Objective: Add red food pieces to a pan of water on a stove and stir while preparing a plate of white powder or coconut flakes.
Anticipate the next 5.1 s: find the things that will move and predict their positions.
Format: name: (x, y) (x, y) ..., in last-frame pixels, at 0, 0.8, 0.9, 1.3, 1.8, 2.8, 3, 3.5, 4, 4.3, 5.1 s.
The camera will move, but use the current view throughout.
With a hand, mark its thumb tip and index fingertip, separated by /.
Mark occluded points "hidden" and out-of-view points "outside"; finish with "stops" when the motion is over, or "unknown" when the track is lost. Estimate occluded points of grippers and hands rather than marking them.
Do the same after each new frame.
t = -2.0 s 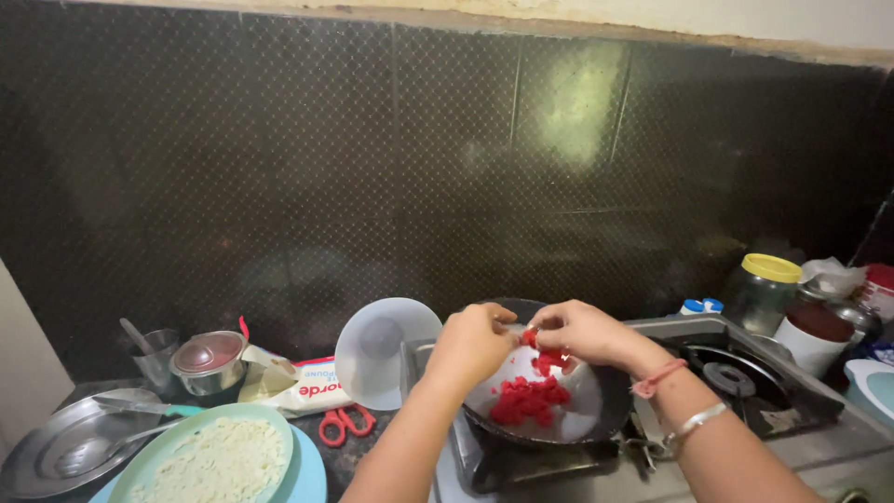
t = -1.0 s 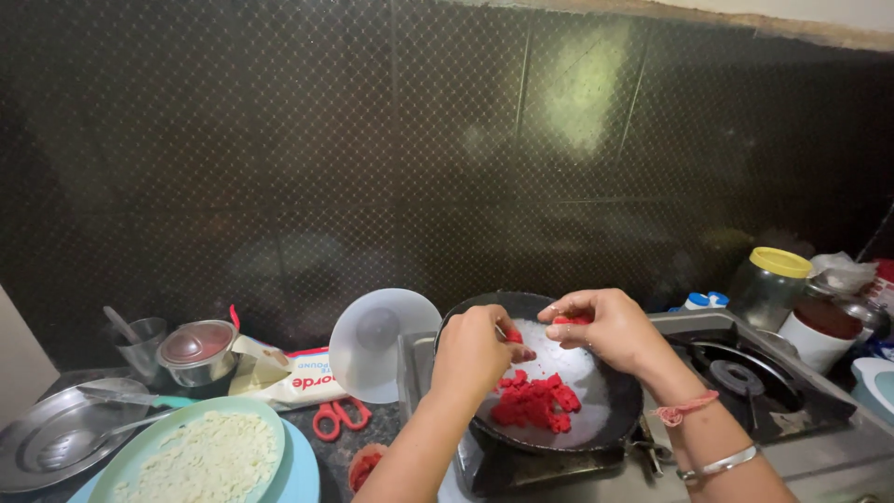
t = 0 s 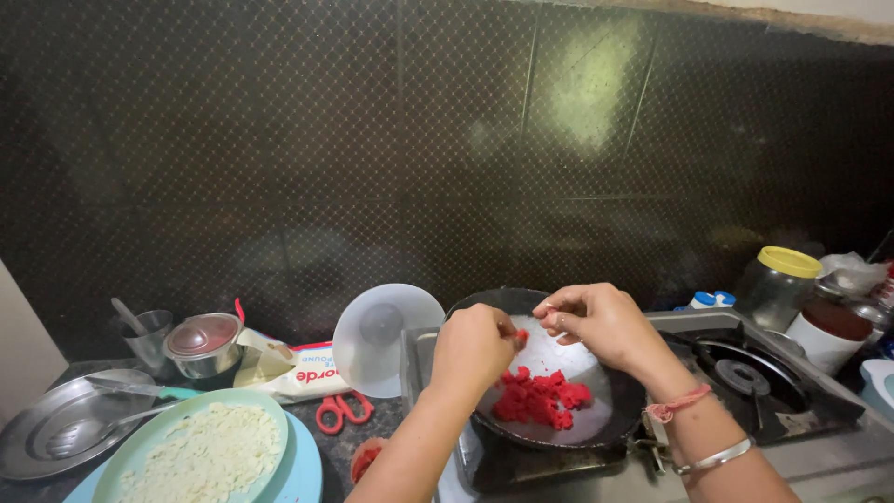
red food pieces: (539, 397) (524, 397) (532, 394) (530, 395) (528, 396) (528, 388) (527, 387) (527, 388) (530, 375) (535, 388) (531, 389)
left hand: (522, 340)/(512, 333) (496, 333)/(499, 333) (498, 332)/(495, 328) (516, 339)/(511, 325) (492, 329)/(513, 311) (422, 287)/(441, 285) stops
right hand: (548, 317)/(542, 314) (545, 412)/(533, 374) (558, 394)/(557, 375) (553, 326)/(568, 327) (547, 321)/(543, 312) (564, 318)/(544, 309) (560, 328)/(545, 309) (568, 334)/(541, 319) (554, 354)/(515, 333) (538, 368)/(529, 352) (522, 324)/(520, 321)

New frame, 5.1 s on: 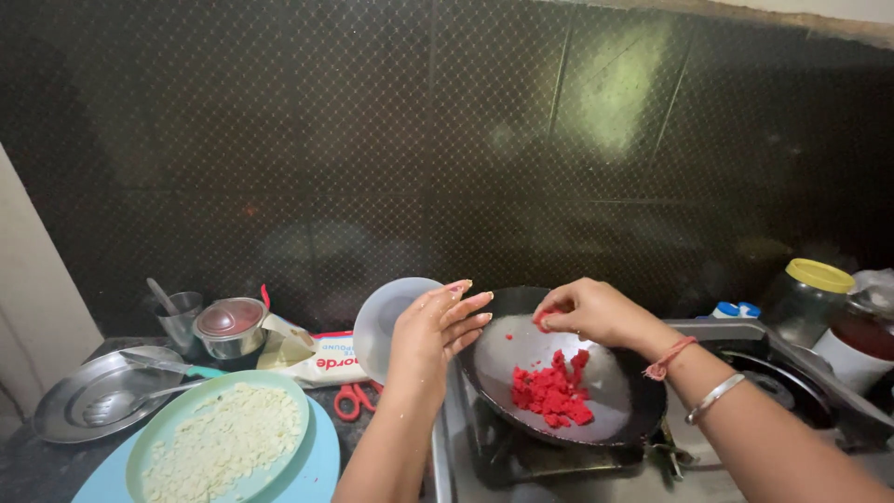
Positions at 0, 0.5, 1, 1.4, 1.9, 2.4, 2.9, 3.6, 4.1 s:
red food pieces: (552, 391) (556, 390) (553, 388) (558, 388) (554, 390) (558, 389) (557, 390) (547, 392) (534, 386)
left hand: (450, 289)/(468, 285) (451, 291)/(467, 287) (515, 296)/(514, 288) (501, 298)/(502, 291) (482, 304)/(486, 299) (472, 306)/(476, 298) (472, 306)/(478, 301) stops
right hand: (545, 325)/(543, 322) (548, 311)/(546, 310) (553, 309)/(546, 290) (583, 305)/(555, 290) (533, 354)/(526, 343) (553, 339)/(538, 323) (539, 324)/(549, 312) (567, 395)/(546, 392) (544, 406)/(518, 366)

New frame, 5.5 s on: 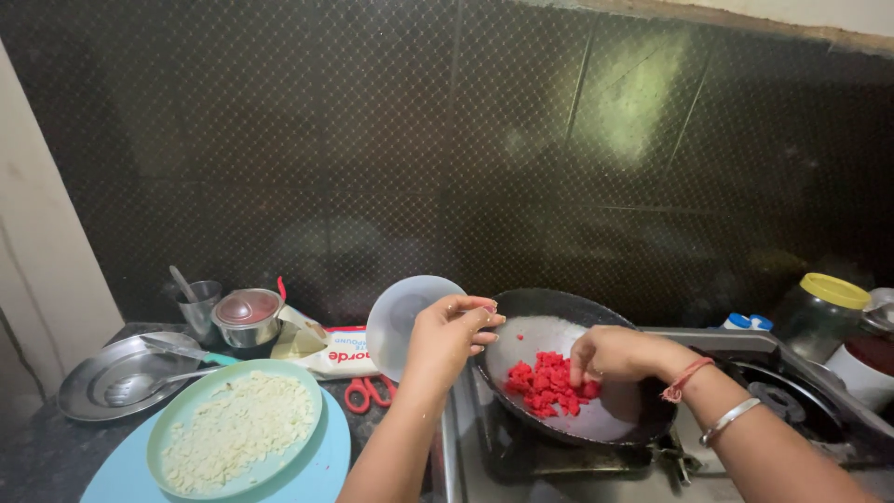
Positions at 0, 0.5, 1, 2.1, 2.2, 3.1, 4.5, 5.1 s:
left hand: (482, 309)/(492, 307) (482, 307)/(489, 305) (483, 308)/(490, 305) (482, 308)/(491, 306) (484, 307)/(491, 303) (489, 307)/(495, 304) (496, 318)/(495, 308) (453, 336)/(454, 298)
right hand: (586, 381)/(573, 383) (564, 361)/(535, 348) (559, 361)/(532, 360) (572, 367)/(545, 358) (571, 380)/(558, 373) (576, 335)/(563, 316) (560, 321)/(561, 303) (521, 326)/(520, 292)

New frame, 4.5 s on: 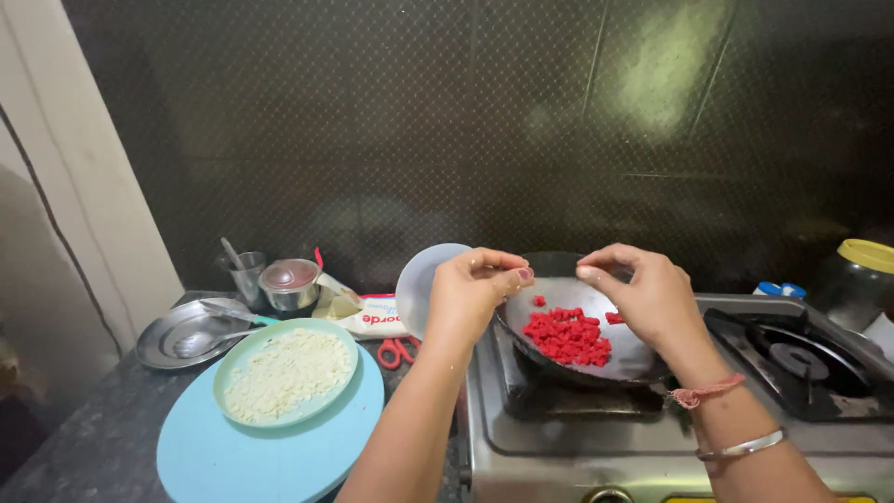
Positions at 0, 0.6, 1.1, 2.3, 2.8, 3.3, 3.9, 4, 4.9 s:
left hand: (523, 274)/(522, 266) (483, 287)/(483, 254) (380, 298)/(353, 249) (212, 351)/(201, 333) (223, 352)/(210, 334) (223, 355)/(210, 336) (228, 360)/(212, 341) (230, 359)/(212, 340) (242, 364)/(215, 338)
right hand: (584, 278)/(585, 263) (546, 278)/(546, 246) (418, 292)/(422, 260) (343, 341)/(365, 334) (335, 346)/(362, 340) (334, 348)/(357, 346) (330, 350)/(351, 347) stops

